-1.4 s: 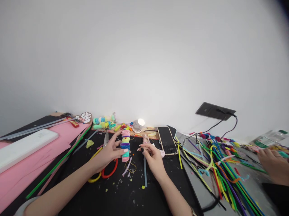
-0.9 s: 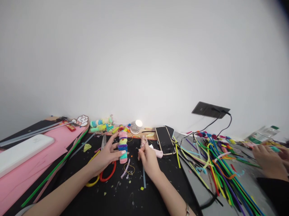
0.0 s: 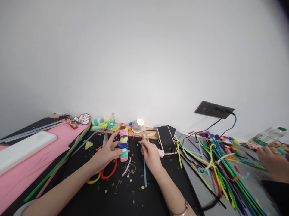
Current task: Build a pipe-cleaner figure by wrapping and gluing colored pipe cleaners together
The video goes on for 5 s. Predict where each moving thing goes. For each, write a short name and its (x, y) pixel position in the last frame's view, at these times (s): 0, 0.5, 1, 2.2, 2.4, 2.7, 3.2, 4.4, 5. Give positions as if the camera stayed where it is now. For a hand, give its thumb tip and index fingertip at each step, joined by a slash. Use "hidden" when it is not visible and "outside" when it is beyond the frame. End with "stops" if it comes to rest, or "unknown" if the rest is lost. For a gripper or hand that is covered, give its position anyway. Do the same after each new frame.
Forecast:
multicolored striped pipe-cleaner figure: (124, 145) (123, 145) (123, 145) (124, 146) (126, 149) (127, 153) stops
left hand: (126, 149)/(120, 130) (126, 147)/(121, 130) (126, 148)/(121, 130) (126, 149)/(122, 131) (128, 152)/(124, 133) (129, 157)/(127, 135) stops
right hand: (144, 146)/(138, 145) (142, 148)/(143, 149) (144, 146)/(139, 143) (138, 149)/(135, 151) (141, 146)/(137, 147) (140, 147)/(135, 148) stops

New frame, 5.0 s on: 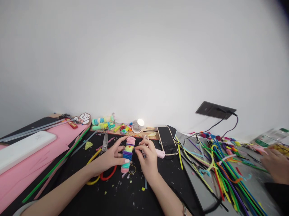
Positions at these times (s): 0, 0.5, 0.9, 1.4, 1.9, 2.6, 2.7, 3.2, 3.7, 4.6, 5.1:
multicolored striped pipe-cleaner figure: (128, 154) (128, 154) (125, 147) (119, 139) (118, 139) (112, 135) (111, 135) (104, 133) (105, 134) (114, 142) (114, 144)
short lavender pipe cleaner: (123, 175) (123, 175) (123, 175) (123, 175) (123, 175) (123, 175) (123, 175) (127, 168) (132, 154) (131, 146) (128, 151)
left hand: (130, 159)/(129, 136) (129, 159)/(128, 136) (127, 150)/(123, 131) (122, 142)/(114, 126) (122, 141)/(113, 126) (116, 137)/(107, 123) (115, 137)/(106, 124) (111, 134)/(99, 123) (111, 134)/(101, 123) (124, 146)/(118, 130) (125, 146)/(121, 135)
right hand: (139, 148)/(135, 149) (139, 148)/(135, 150) (142, 147)/(139, 147) (144, 145)/(145, 150) (145, 145)/(143, 142) (146, 146)/(144, 146) (143, 148)/(142, 152) (135, 161)/(128, 161) (141, 151)/(135, 152) (140, 150)/(135, 148) (135, 154)/(131, 153)

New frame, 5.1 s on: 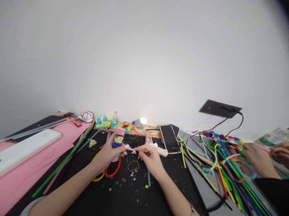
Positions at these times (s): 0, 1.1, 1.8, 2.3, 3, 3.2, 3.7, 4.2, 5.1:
multicolored striped pipe-cleaner figure: (118, 143) (114, 142) (115, 142) (118, 145) (124, 150) (126, 152) (113, 139) (113, 140) (120, 143)
short lavender pipe cleaner: (132, 149) (138, 145) (140, 143) (141, 141) (142, 141) (142, 141) (143, 141) (143, 142) (138, 142)
left hand: (129, 145)/(125, 133) (126, 141)/(122, 135) (127, 142)/(125, 136) (131, 146)/(127, 135) (132, 157)/(131, 138) (132, 161)/(133, 138) (125, 138)/(119, 133) (124, 139)/(118, 135) (127, 144)/(125, 134)
right hand: (138, 153)/(134, 151) (145, 147)/(143, 145) (145, 149)/(141, 147) (145, 148)/(139, 145) (134, 154)/(132, 149) (133, 154)/(130, 155) (144, 147)/(142, 148) (145, 145)/(142, 148) (144, 147)/(140, 145)

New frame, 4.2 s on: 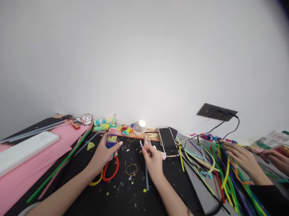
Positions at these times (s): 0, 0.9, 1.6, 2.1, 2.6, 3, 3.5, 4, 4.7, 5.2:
multicolored striped pipe-cleaner figure: (111, 143) (118, 146) (123, 149) (125, 149) (125, 150) (125, 151) (125, 154) stops
short lavender pipe cleaner: (142, 145) (137, 145) (132, 150) (131, 149) (130, 150) (129, 151) (129, 153) stops
left hand: (122, 141)/(117, 137) (126, 147)/(124, 137) (128, 150)/(128, 138) (129, 150)/(130, 140) (128, 148)/(131, 141) (127, 148)/(130, 141) (128, 150)/(132, 144) unknown
right hand: (143, 148)/(141, 151) (143, 150)/(138, 148) (137, 152)/(137, 152) (136, 152)/(136, 153) (136, 153)/(135, 153) (135, 154)/(135, 154) (136, 154)/(135, 155) (134, 155)/(134, 157) stops

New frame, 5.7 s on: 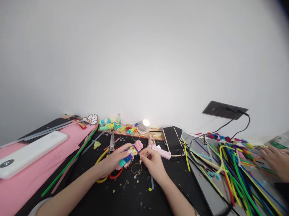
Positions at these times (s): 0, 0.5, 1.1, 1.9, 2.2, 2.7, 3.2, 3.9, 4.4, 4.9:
multicolored striped pipe-cleaner figure: (129, 155) (127, 146) (131, 153) (133, 151) stops
short lavender pipe cleaner: (135, 152) (137, 149) (136, 151) (141, 156) (141, 158) (141, 159) (141, 158) (140, 158) (141, 160) (140, 161)
left hand: (132, 151)/(137, 148) (130, 143)/(131, 139) (133, 148)/(135, 149) (136, 161)/(132, 169) (136, 161)/(137, 166) (136, 161)/(138, 164) (135, 156)/(136, 160) (136, 157)/(134, 166) (136, 162)/(136, 169) (136, 159)/(138, 164)
right hand: (139, 155)/(139, 157) (141, 151)/(142, 154) (143, 152)/(138, 153) (139, 153)/(140, 160) (140, 153)/(144, 161) (141, 152)/(144, 161) (142, 151)/(146, 161) (138, 154)/(142, 163) (139, 155)/(143, 165) (142, 152)/(145, 163)

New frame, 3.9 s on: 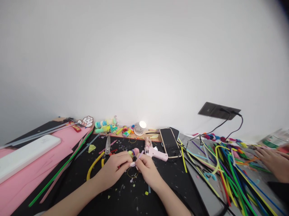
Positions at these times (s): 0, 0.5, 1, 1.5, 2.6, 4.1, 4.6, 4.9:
short lavender pipe cleaner: (136, 161) (137, 163) (135, 164) (136, 164) (139, 154) (123, 140) (122, 136) (130, 146)
left hand: (132, 160)/(130, 169) (132, 166)/(132, 173) (132, 163)/(134, 167) (133, 167)/(133, 174) (132, 158)/(131, 167) (124, 144)/(122, 150) (119, 141)/(118, 143) (126, 148)/(124, 152)
right hand: (134, 157)/(139, 167) (134, 158)/(140, 169) (137, 155)/(141, 166) (134, 157)/(141, 167) (136, 157)/(137, 164) (142, 154)/(140, 148) (140, 156)/(131, 147) (137, 155)/(135, 146)

